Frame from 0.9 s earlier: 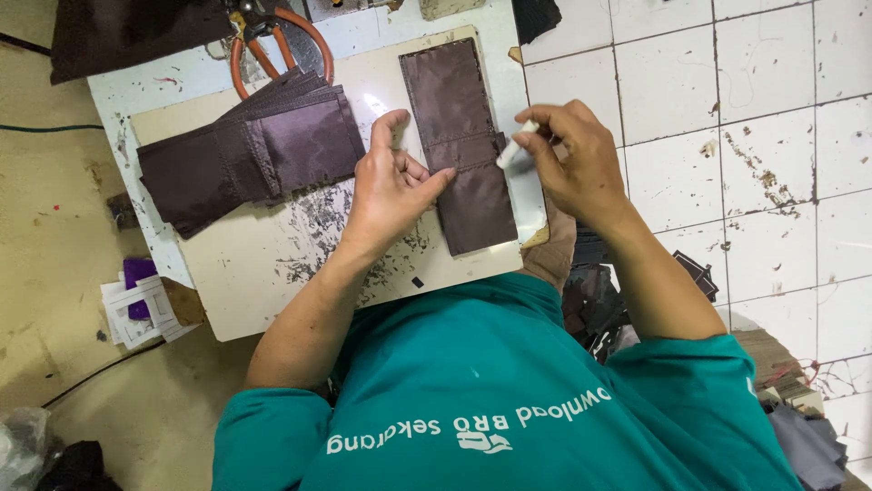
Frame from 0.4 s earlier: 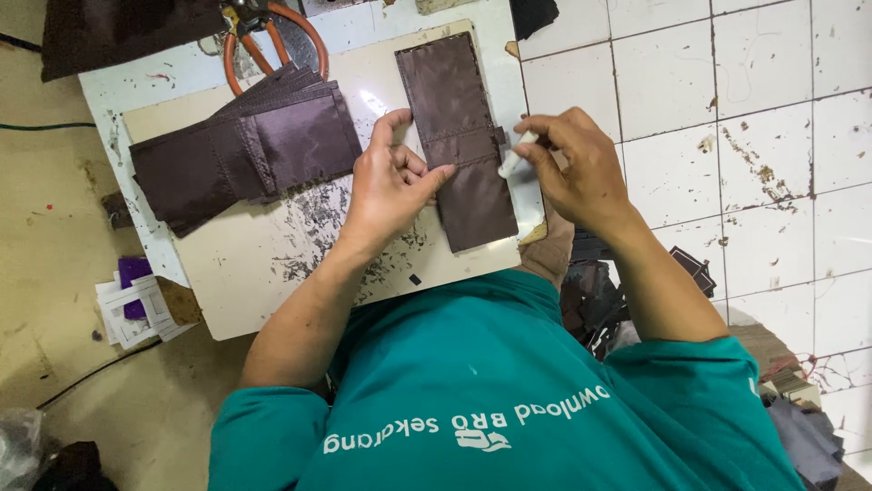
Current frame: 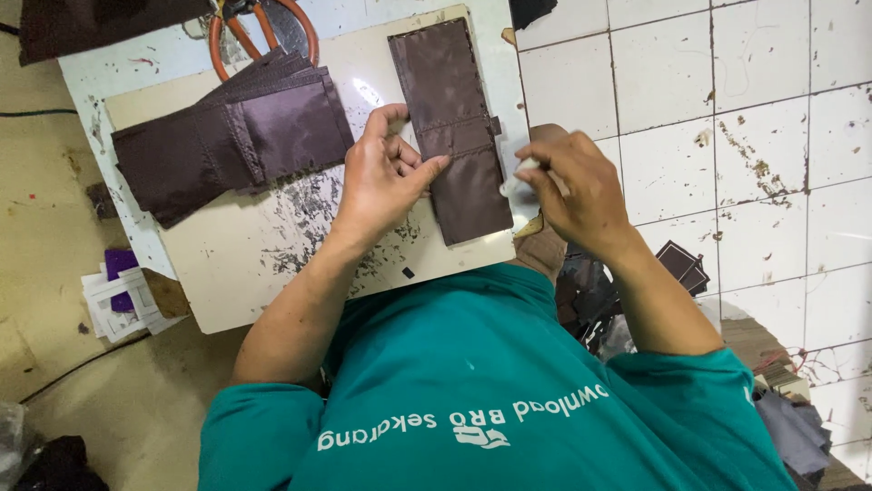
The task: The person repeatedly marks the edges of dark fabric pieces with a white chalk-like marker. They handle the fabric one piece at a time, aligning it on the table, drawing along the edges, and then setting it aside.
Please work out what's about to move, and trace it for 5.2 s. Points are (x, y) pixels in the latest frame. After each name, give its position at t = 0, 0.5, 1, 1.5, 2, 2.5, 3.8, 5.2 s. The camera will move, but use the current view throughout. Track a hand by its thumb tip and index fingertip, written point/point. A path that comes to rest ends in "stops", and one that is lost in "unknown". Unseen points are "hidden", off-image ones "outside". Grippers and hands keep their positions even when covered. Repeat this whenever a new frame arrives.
dark brown rectangular fabric piece with tab: (451, 132) (449, 134) (436, 176) (393, 188) (403, 206) (407, 208) (403, 204) (417, 198)
white chalk-like marker: (518, 177) (523, 224) (585, 140) (566, 141) (522, 139) (517, 174) (523, 205) (710, 179)
left hand: (440, 159)/(404, 114) (433, 151)/(417, 129) (423, 204)/(406, 210) (420, 214)/(417, 223) (433, 239)/(426, 241) (432, 253)/(422, 251) (435, 244)/(420, 240) (430, 235)/(411, 237)
right hand: (519, 167)/(516, 155) (524, 217)/(522, 206) (605, 131)/(607, 118) (579, 133)/(586, 122) (526, 131)/(530, 118) (517, 163)/(518, 153) (526, 199)/(526, 193) (742, 187)/(747, 167)

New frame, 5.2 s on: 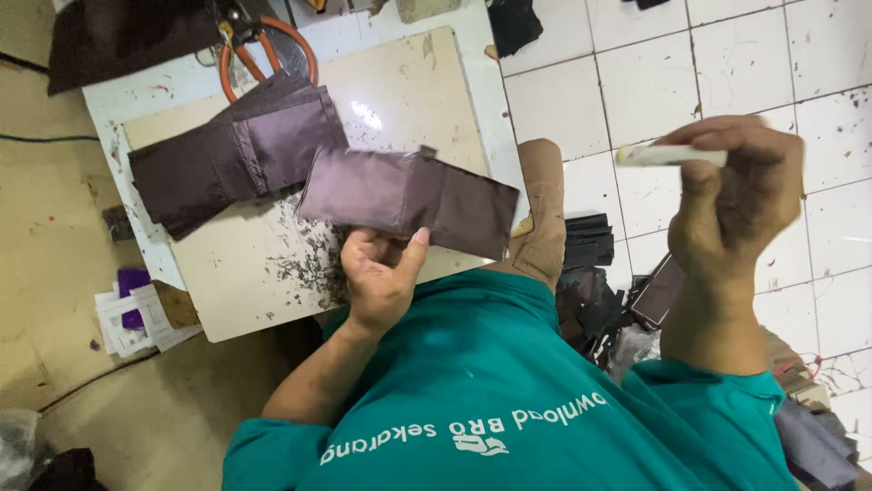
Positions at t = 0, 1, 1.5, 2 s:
dark brown rectangular fabric piece with tab: (410, 199) (596, 189) (647, 139) (673, 122)
white chalk-like marker: (669, 157) (772, 190) (692, 189) (684, 178)
left hand: (424, 233)/(406, 236) (595, 164)/(604, 145) (620, 124)/(643, 89) (651, 107)/(670, 76)
right hand: (696, 160)/(701, 144) (834, 166)/(787, 166) (716, 160)/(720, 145) (686, 139)/(698, 105)

